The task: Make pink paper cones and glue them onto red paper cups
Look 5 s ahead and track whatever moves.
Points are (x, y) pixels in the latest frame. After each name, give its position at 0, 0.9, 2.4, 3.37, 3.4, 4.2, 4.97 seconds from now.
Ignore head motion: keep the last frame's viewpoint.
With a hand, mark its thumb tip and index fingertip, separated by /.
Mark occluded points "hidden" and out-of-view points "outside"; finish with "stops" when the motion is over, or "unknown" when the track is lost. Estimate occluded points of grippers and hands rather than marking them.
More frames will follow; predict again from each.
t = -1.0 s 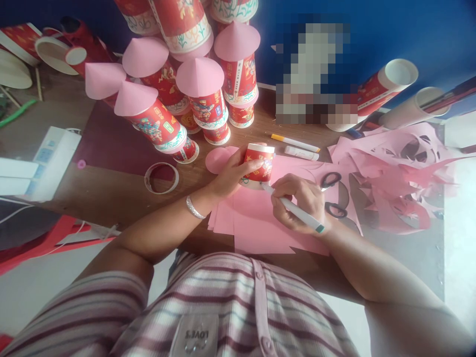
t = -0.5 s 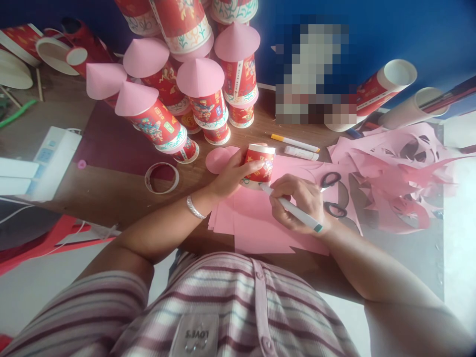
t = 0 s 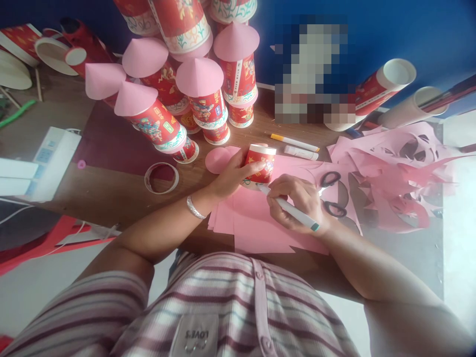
right hand: (273, 196)/(272, 203) (278, 192)/(277, 198) (279, 189)/(280, 193) (276, 193)/(276, 198) (276, 193)/(276, 199) (280, 191)/(278, 198) (276, 196)/(275, 201)

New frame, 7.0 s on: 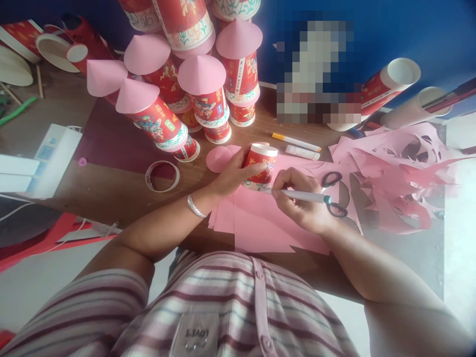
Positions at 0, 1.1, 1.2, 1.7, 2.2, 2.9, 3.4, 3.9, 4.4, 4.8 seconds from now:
red patterned paper cup: (260, 166) (255, 159) (256, 158) (256, 157) (253, 158) stops
white marker with teal end: (297, 195) (284, 238) (290, 257) (292, 261) (300, 199) (291, 205) (291, 205) (291, 203) (292, 204) (291, 207)
left hand: (267, 163)/(266, 152) (252, 148)/(262, 144) stops
right hand: (276, 191)/(280, 196) (273, 231)/(268, 245) (279, 246)/(277, 260) (278, 246)/(283, 269) (281, 186)/(284, 189) (275, 192)/(274, 194) stops

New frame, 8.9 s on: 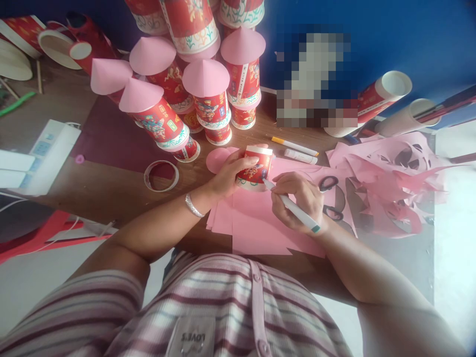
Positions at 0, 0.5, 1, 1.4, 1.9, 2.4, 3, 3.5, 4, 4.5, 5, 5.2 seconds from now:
white marker with teal end: (292, 206) (290, 207) (287, 211) (287, 211) (289, 211) (287, 213) (287, 213) (286, 210) (290, 206) (299, 206) (287, 212) (285, 213)
right hand: (276, 191)/(274, 196) (275, 193)/(272, 197) (272, 195)/(270, 202) (273, 196)/(270, 202) (274, 197)/(270, 203) (272, 198)/(269, 205) (273, 197)/(270, 204) (270, 198)/(269, 205) (269, 197)/(271, 202) (277, 198)/(277, 202) (270, 204)/(269, 209) (269, 204)/(268, 210)

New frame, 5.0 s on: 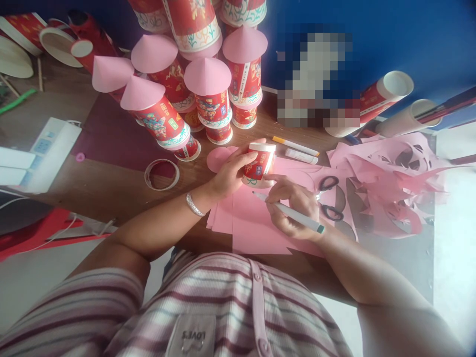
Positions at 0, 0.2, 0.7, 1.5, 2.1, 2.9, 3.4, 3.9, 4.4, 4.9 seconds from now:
left hand: (257, 152)/(268, 144) (263, 159)/(268, 147) (264, 156)/(265, 164) (261, 156)/(268, 153) (262, 158)/(267, 154) (261, 157)/(267, 158) (262, 158)/(267, 150) (262, 157)/(268, 152) (263, 157)/(269, 159) (265, 157)/(267, 164)
right hand: (271, 203)/(270, 208) (269, 203)/(268, 209) (277, 194)/(276, 200) (277, 194)/(277, 199) (277, 195)/(276, 199) (276, 194)/(274, 198) (277, 194)/(276, 198) (276, 195)/(275, 200) (276, 196)/(273, 200) (274, 197)/(271, 200)

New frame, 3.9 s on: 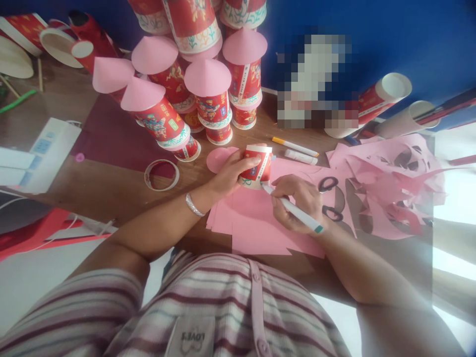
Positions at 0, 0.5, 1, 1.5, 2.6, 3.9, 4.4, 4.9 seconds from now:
left hand: (262, 158)/(268, 153) (263, 158)/(269, 160) (265, 158)/(267, 165) (264, 157)/(268, 164) (263, 162)/(268, 153) (265, 160)/(268, 161) stops

